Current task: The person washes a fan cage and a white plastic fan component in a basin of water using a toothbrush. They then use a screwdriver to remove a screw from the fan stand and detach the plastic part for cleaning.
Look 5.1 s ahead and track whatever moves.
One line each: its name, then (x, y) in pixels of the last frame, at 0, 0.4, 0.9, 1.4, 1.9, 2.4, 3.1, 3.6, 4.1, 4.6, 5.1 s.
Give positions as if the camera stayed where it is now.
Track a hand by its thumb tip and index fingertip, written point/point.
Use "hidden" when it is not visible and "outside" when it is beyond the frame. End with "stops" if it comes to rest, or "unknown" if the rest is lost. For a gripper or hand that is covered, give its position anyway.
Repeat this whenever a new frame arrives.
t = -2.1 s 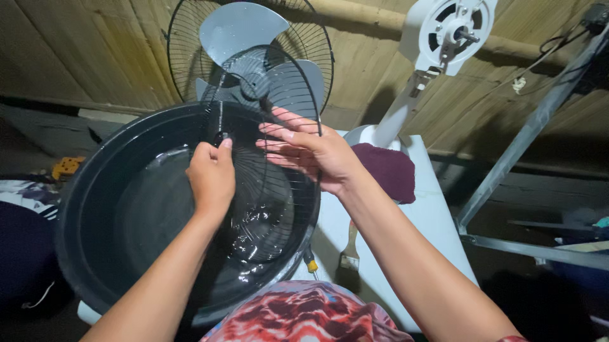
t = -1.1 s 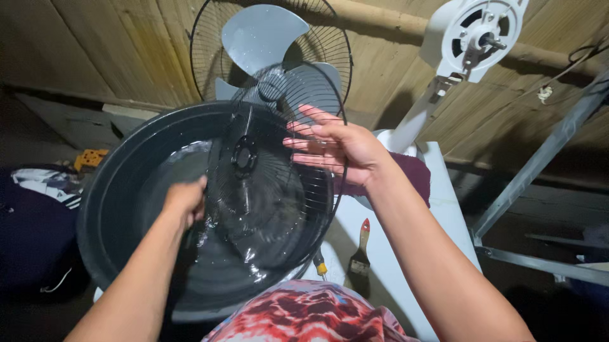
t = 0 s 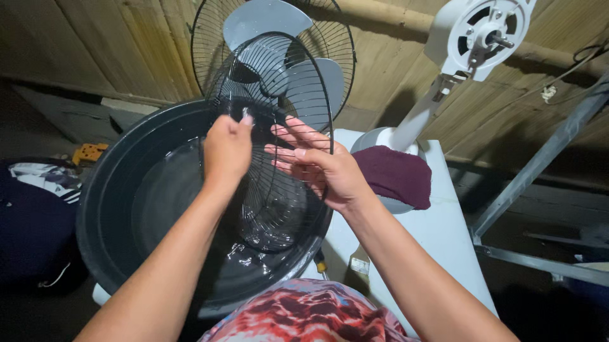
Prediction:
black wire fan cage with ring hub: (266, 143) (272, 162) (274, 169) (271, 155) (271, 155) (269, 154) (274, 156) (270, 154) stops
black toothbrush: (242, 116) (229, 145) (180, 209) (242, 120) (249, 136) (269, 137) (201, 177) (202, 155) (307, 143) (252, 141) (266, 138)
left hand: (248, 118)/(238, 135) (233, 147)/(224, 164) (176, 215)/(167, 212) (244, 124)/(240, 139) (253, 135)/(244, 150) (275, 134)/(263, 147) (202, 177)/(193, 179) (209, 158)/(200, 168) (318, 148)/(301, 142) (265, 140)/(246, 148) (276, 131)/(258, 141)
right hand: (299, 154)/(288, 121) (351, 82)/(282, 110) (322, 118)/(308, 105) (308, 135)/(298, 111) (311, 140)/(299, 113) (310, 137)/(300, 113) (317, 135)/(303, 113) (336, 106)/(306, 101) (348, 99)/(296, 100) (338, 107)/(304, 102) (326, 111)/(302, 101)

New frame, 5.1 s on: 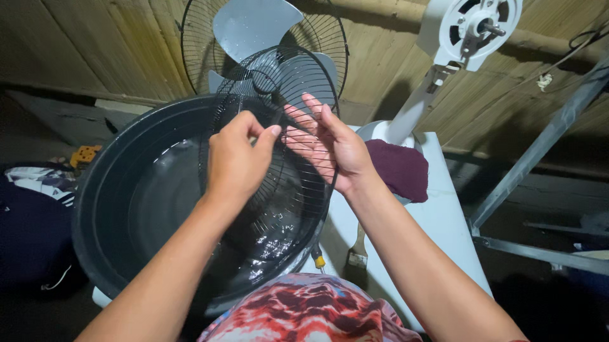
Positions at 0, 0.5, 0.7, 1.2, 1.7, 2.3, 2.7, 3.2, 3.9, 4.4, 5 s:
black wire fan cage with ring hub: (268, 152) (276, 124) (277, 134) (280, 141) (279, 144) (282, 144) (275, 145) (279, 145) (278, 122) (269, 153) (263, 174)
black toothbrush: (266, 133) (249, 136) (240, 146) (188, 229) (284, 116) (247, 144) (301, 109) (243, 148) (198, 193) (302, 136) (243, 159)
left hand: (277, 126)/(259, 136) (260, 135)/(247, 150) (244, 147)/(235, 160) (191, 212)/(187, 218) (288, 117)/(287, 122) (251, 143)/(242, 150) (297, 114)/(289, 122) (238, 151)/(232, 158) (201, 177)/(203, 188) (297, 137)/(292, 141) (248, 156)/(243, 164)
right hand: (327, 105)/(302, 96) (340, 117)/(314, 102) (344, 110)/(314, 113) (349, 85)/(311, 92) (343, 84)/(308, 83) (352, 83)/(314, 82) (344, 88)/(308, 86) (354, 68)/(310, 87) (336, 109)/(330, 108) (328, 117)/(311, 122) (313, 120)/(296, 113)

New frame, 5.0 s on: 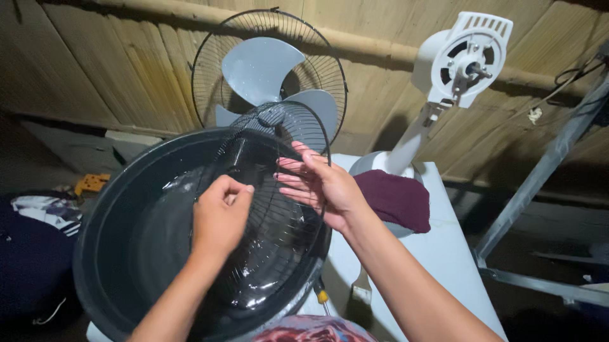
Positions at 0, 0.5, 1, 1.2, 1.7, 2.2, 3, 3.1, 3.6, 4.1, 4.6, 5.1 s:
black wire fan cage with ring hub: (262, 204) (269, 194) (271, 189) (270, 187) (268, 189) (268, 195) (276, 204) (276, 205) (274, 203) (268, 204) (268, 197) (272, 201)
black toothbrush: (243, 190) (286, 171) (270, 130) (273, 152) (186, 218) (213, 169) (262, 124) (253, 125) (223, 144) (196, 182) (171, 230) (217, 185)
left hand: (247, 187)/(243, 195) (281, 174)/(275, 179) (270, 130)/(262, 135) (275, 152)/(267, 156) (191, 218)/(185, 216) (217, 168)/(208, 174) (266, 124)/(253, 131) (257, 125)/(245, 132) (224, 145)/(215, 155) (199, 183)/(192, 192) (170, 230)/(161, 232) (219, 185)/(218, 188)
right hand: (309, 153)/(294, 146) (312, 152)/(300, 143) (315, 156)/(304, 143) (317, 154)/(305, 142) (322, 157)/(313, 149) (320, 160)/(316, 158) (320, 165)/(320, 163) stops

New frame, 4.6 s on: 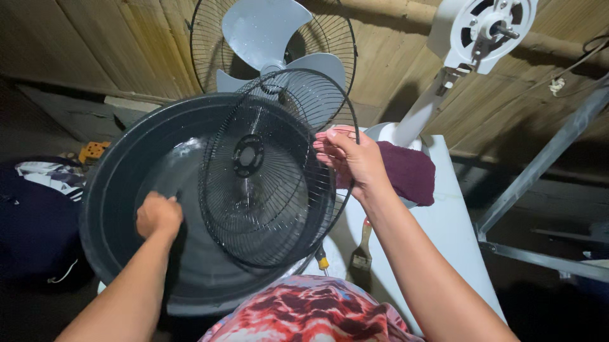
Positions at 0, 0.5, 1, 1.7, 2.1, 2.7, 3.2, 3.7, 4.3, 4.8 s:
black wire fan cage with ring hub: (275, 166) (280, 170) (275, 169) (274, 165) (283, 131) (287, 139) (282, 144) (276, 136) stops
black toothbrush: (174, 199) (221, 154) (300, 147) (253, 217) (174, 201) (275, 120) (310, 127) (307, 147) (264, 145) (284, 131)
left hand: (173, 198)/(164, 200) (223, 153)/(221, 156) (304, 147)/(288, 153) (267, 219)/(254, 220) (175, 200)/(164, 197) (272, 121)/(267, 128) (305, 128)/(291, 138) (306, 152)/(292, 155) (281, 148)/(266, 136) (305, 138)/(288, 128)
right hand: (331, 131)/(328, 132) (333, 132)/(332, 132) (328, 131)/(327, 130) (331, 135)/(328, 135) (335, 132)/(333, 127) (376, 79)/(310, 106) (338, 97)/(311, 100) (320, 107)/(299, 103) (311, 127)/(299, 104) (312, 125)/(299, 104)

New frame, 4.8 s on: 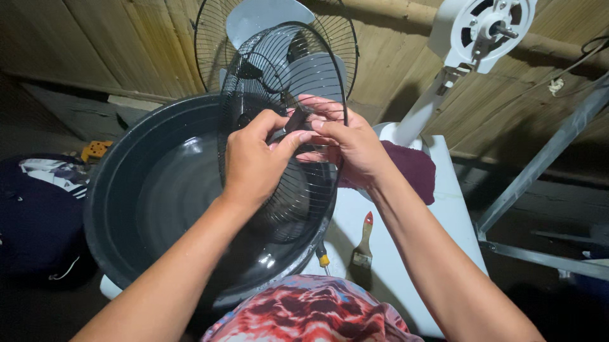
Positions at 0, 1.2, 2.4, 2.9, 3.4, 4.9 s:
black wire fan cage with ring hub: (281, 133) (279, 151) (283, 146) (281, 154) (274, 125) (286, 140)
black toothbrush: (287, 127) (231, 139) (254, 145) (209, 179) (203, 156) (241, 136)
left hand: (308, 135)/(291, 124) (230, 140)/(230, 153) (266, 143)/(253, 157) (217, 178)/(209, 180) (202, 158)/(203, 169) (248, 136)/(239, 155)
right hand: (315, 122)/(303, 101) (326, 101)/(301, 92) (321, 109)/(296, 95) (321, 99)/(301, 100) (320, 124)/(308, 93) (310, 132)/(292, 97)

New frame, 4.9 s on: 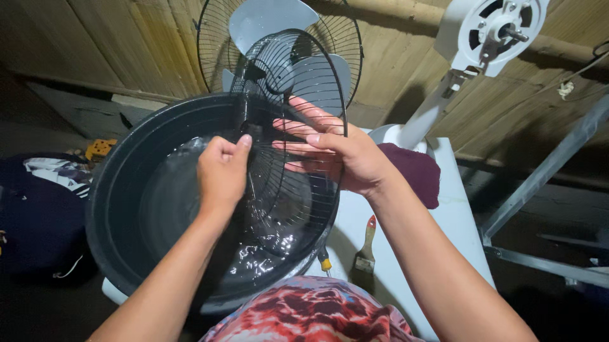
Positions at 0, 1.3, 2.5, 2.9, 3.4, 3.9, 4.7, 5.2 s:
black wire fan cage with ring hub: (286, 144) (277, 133) (283, 146) (290, 156) (280, 108) (253, 107) (299, 32) (321, 2)
black toothbrush: (242, 139) (213, 159) (260, 119) (220, 168) (185, 185) (157, 177) (194, 86) (222, 128)
left hand: (248, 139)/(239, 158) (214, 160)/(211, 173) (266, 117)/(251, 140) (226, 169)/(216, 171) (176, 154)/(198, 173) (134, 132)/(155, 162) (207, 65)/(211, 87) (233, 85)/(235, 107)
right hand: (311, 136)/(293, 100) (309, 119)/(287, 99) (308, 138)/(285, 111) (328, 105)/(305, 108) (385, 95)/(363, 75) (373, 122)/(361, 137) (418, 67)/(399, 88) (424, 22)/(410, 47)

